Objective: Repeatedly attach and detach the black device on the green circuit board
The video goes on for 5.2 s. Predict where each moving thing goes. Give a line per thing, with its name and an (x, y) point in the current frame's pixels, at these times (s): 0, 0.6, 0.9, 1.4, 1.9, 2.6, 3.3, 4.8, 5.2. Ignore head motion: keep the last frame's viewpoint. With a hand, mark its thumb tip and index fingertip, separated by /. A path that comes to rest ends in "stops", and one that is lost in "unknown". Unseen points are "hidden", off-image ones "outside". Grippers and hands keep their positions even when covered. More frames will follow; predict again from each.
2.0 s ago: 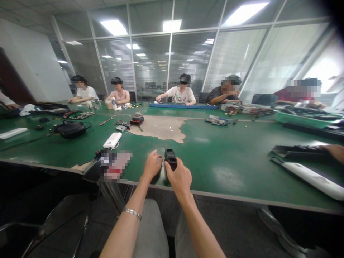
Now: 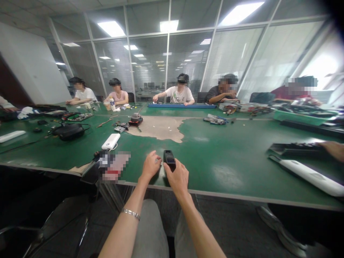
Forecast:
black device casing: (169, 160) (184, 157) (184, 159) (183, 160) (183, 161) (170, 155) (169, 158) stops
right hand: (167, 164)/(172, 161) (183, 161)/(189, 156) (184, 164)/(189, 159) (181, 165)/(188, 161) (182, 166)/(189, 161) (170, 159)/(174, 155) (167, 164)/(172, 161) stops

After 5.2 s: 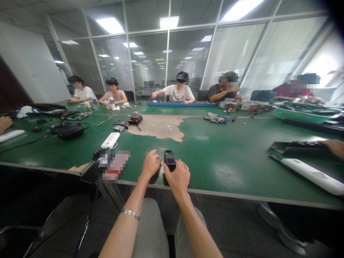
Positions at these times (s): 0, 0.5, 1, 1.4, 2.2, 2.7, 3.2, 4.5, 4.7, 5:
black device casing: (170, 159) (170, 156) (185, 158) (184, 160) (185, 161) (184, 157) (170, 155) (169, 158) stops
right hand: (167, 165)/(174, 162) (167, 160)/(175, 157) (182, 161)/(189, 159) (182, 165)/(190, 163) (182, 166)/(195, 159) (183, 161)/(189, 157) (167, 158)/(174, 155) (167, 164)/(174, 157) stops

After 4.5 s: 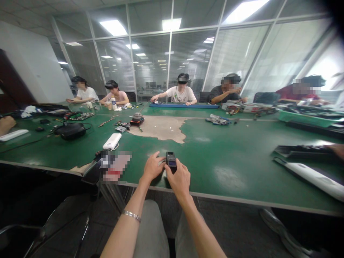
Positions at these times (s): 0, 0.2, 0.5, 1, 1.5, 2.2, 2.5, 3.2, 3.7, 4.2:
black device casing: (171, 161) (171, 160) (171, 160) (171, 161) (171, 161) (187, 159) (189, 163) (188, 162) (189, 162) (176, 157)
right hand: (168, 166)/(175, 159) (168, 166)/(176, 159) (167, 165)/(178, 158) (168, 166)/(174, 163) (168, 165)/(173, 163) (185, 162)/(190, 159) (187, 166)/(193, 162) (184, 167)/(198, 161) (186, 166)/(194, 161) (178, 159)/(182, 156)

